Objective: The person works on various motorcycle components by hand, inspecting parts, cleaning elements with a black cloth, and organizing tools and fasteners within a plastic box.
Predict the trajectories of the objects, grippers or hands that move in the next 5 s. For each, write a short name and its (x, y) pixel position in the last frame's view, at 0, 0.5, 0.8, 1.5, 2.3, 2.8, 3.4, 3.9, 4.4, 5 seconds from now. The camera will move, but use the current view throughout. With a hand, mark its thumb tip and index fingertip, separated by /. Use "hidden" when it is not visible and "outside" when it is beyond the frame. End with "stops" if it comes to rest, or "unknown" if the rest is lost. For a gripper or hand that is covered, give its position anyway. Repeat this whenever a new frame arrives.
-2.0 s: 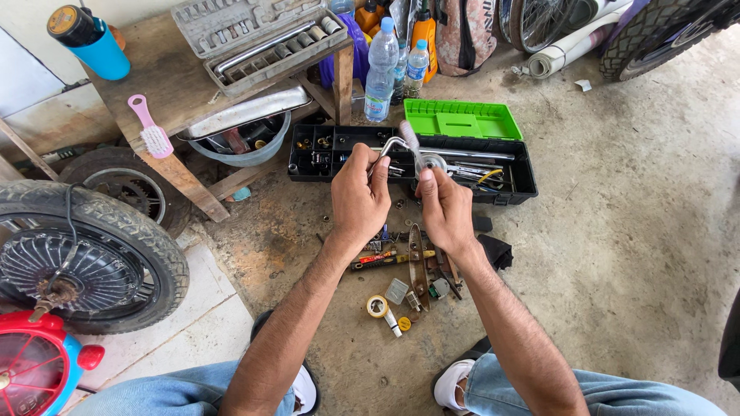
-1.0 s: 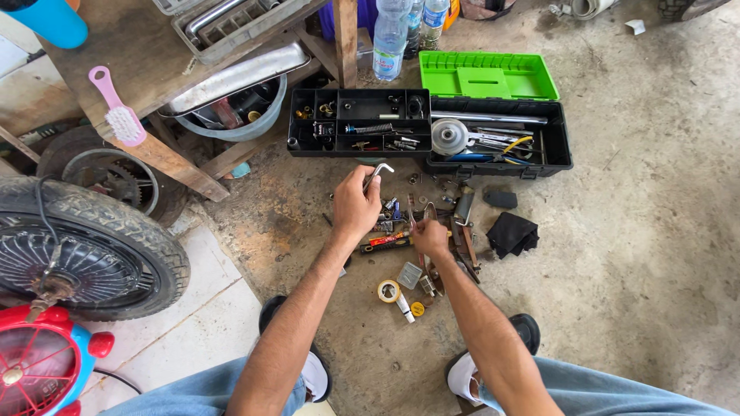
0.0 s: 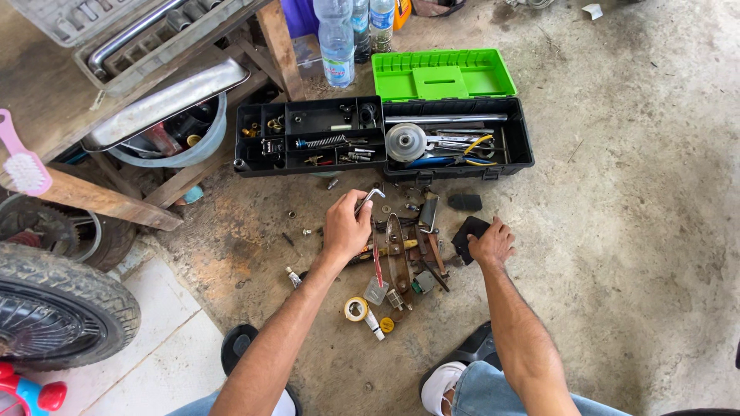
silver hex key: (368, 198) (359, 191) (355, 182) (339, 211) (314, 175) (314, 187) (313, 200) (298, 192) (323, 219) (306, 222)
black cloth: (471, 238) (457, 210) (375, 188) (302, 303) (330, 243) (309, 275) (306, 278) (352, 235) (323, 273) (307, 259)
left hand: (369, 201)/(365, 196) (358, 197)/(355, 197) (350, 191)/(346, 189) (332, 219)/(328, 217) (317, 189)/(323, 188) (320, 194)/(331, 204) (301, 183)/(318, 190) (259, 181)/(258, 176) (330, 223)/(324, 215) (296, 204)/(294, 199)
right hand: (468, 238)/(492, 222) (456, 203)/(474, 191) (387, 170)/(397, 135) (350, 206)/(360, 181) (363, 195)/(372, 155) (329, 237)/(336, 185) (342, 243)/(320, 197) (386, 205)/(392, 145) (322, 239)/(328, 198) (308, 244)/(312, 201)

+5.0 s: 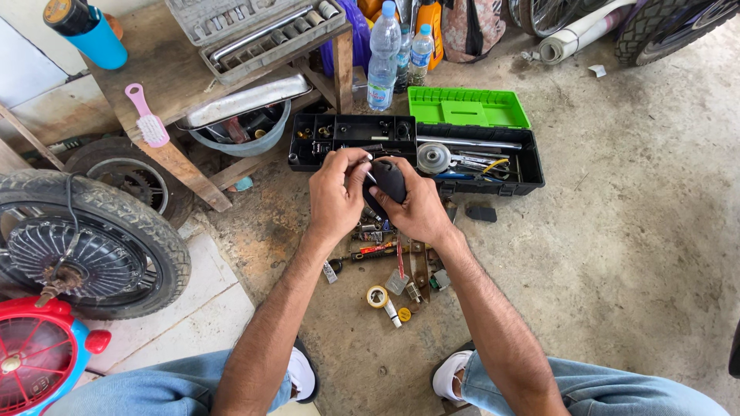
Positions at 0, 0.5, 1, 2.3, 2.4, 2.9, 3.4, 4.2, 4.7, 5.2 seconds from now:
silver hex key: (371, 177) (353, 182) (378, 212) (396, 177) (398, 169) (413, 145) (443, 153) hidden hidden hidden
black cloth: (385, 185) (424, 209) (484, 244) (478, 247) stops
dark gray plastic hex key holder: (481, 213) (481, 213) (481, 213) (481, 213) (481, 213) (481, 213) (481, 213) (481, 213) (481, 213) (464, 217)
left hand: (366, 163)/(365, 158) (335, 153)/(340, 148) (368, 187)/(370, 184) (382, 175)/(381, 166) (383, 165)/(383, 158) (398, 150)/(397, 140) (432, 160)/(431, 148) (434, 180)/(421, 188) (435, 177)/(425, 178) (438, 177)/(435, 180)
right hand: (372, 193)/(379, 160) (427, 192)/(430, 191) (469, 249)/(492, 238) (413, 186)/(410, 184) (417, 179)/(412, 173) (431, 152)/(429, 147) (459, 158)/(455, 153) (455, 184)/(448, 181) (449, 173)/(455, 171) (480, 223)/(472, 212)

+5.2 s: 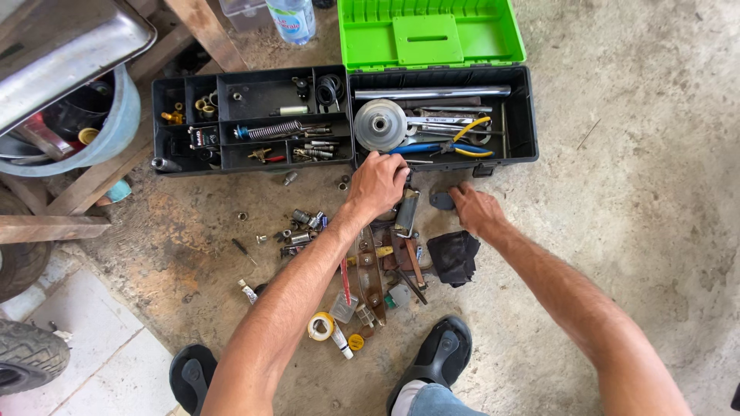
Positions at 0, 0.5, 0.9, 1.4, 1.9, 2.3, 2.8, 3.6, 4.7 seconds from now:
dark gray plastic hex key holder: (444, 200) (409, 191) (331, 203) (213, 264) (211, 298) (217, 336) (266, 320) outside outside
left hand: (404, 170)/(401, 172) (391, 175)/(384, 169) (356, 212)/(334, 185) (259, 255)/(237, 225) (237, 281)/(212, 249) (216, 338)/(206, 329) (246, 351)/(257, 354) outside/(191, 379) outside/(196, 403)
right hand: (464, 208)/(454, 190) (414, 207)/(415, 188) (353, 232)/(358, 209) (278, 309)/(268, 253) (331, 286)/(333, 273) (319, 316)/(298, 248) (347, 277)/(323, 269) outside/(281, 407) (310, 359)/(307, 354)

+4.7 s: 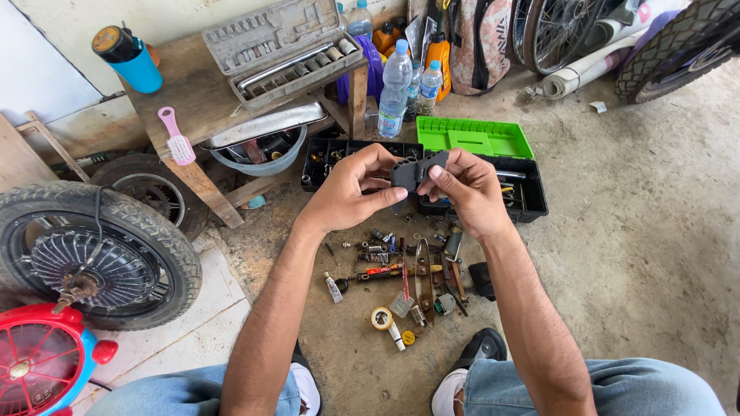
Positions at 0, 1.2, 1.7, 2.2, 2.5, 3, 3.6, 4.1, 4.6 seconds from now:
black cloth: (482, 280) (478, 271) (474, 210) (422, 170) (420, 166) (435, 158) (400, 186) (423, 175) (385, 190)
dark gray plastic hex key holder: (416, 172) (411, 199) (413, 189) (390, 176) (395, 177) (367, 169) (379, 161) (378, 163) (394, 157)
left hand: (405, 196)/(402, 169) (408, 201)/(411, 197) (408, 193)/(412, 189) (392, 171)/(402, 176) (400, 174)/(402, 173) (353, 151)/(371, 147) (363, 153)/(374, 155) (366, 150)/(377, 143) (359, 150)/(406, 155)
right hand: (436, 170)/(434, 171) (471, 286)/(490, 265) (476, 216)/(477, 201) (403, 186)/(416, 158) (416, 166)/(427, 150) (435, 157)/(439, 137) (391, 192)/(396, 170) (422, 176)/(432, 145) (381, 197)/(386, 167)

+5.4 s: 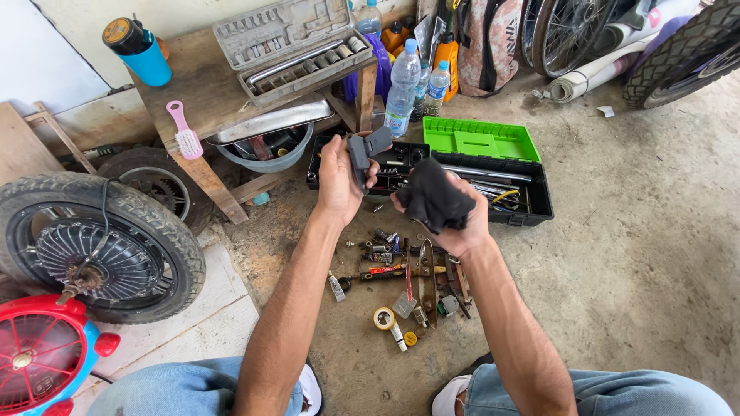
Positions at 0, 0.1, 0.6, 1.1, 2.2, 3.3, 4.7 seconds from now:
black cloth: (437, 196) (442, 191) (449, 177) (416, 180) (447, 164) (475, 152) (458, 162)
dark gray plastic hex key holder: (368, 151) (372, 152) (387, 166) (401, 153) (424, 184) (440, 183) (406, 161)
left hand: (337, 136)/(372, 136) (348, 144)/(376, 140) (384, 161)/(379, 143) (397, 163)/(395, 146) (424, 193)/(421, 174) (434, 197)/(429, 173) (405, 177)/(401, 151)
right hand: (450, 176)/(419, 169) (458, 172)/(426, 165) (476, 159)/(449, 137) (407, 186)/(421, 158) (442, 157)/(454, 132) (494, 138)/(481, 124) (449, 161)/(460, 137)

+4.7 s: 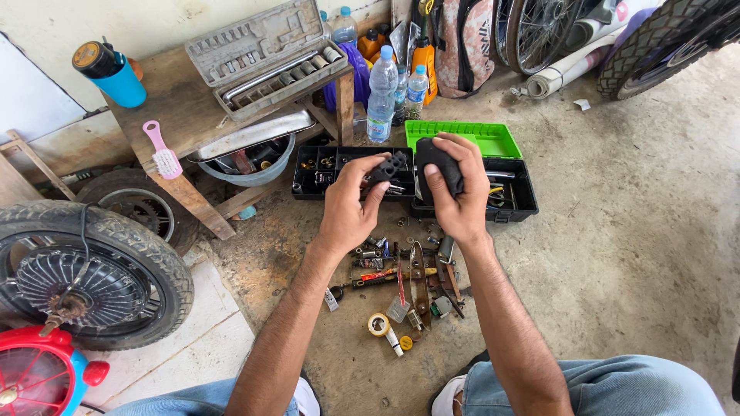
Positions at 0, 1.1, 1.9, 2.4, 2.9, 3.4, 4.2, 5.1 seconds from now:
black cloth: (438, 166) (382, 202) (383, 200) (401, 200) (439, 172) (395, 201) (381, 211) (454, 171)
dark gray plastic hex key holder: (387, 168) (359, 166) (363, 173) (376, 172) (376, 189) (373, 183) (365, 181) (406, 210)
left hand: (387, 183)/(381, 159) (344, 156)/(356, 165) (353, 167)/(361, 173) (382, 171)/(371, 164) (369, 169)/(371, 175) (359, 167)/(367, 178) (348, 171)/(360, 192) (398, 183)/(403, 189)
right hand: (429, 166)/(438, 142) (376, 203)/(386, 176) (377, 205)/(391, 179) (395, 194)/(401, 176) (449, 155)/(444, 144) (391, 198)/(399, 173) (377, 212)/(386, 186) (474, 148)/(444, 144)

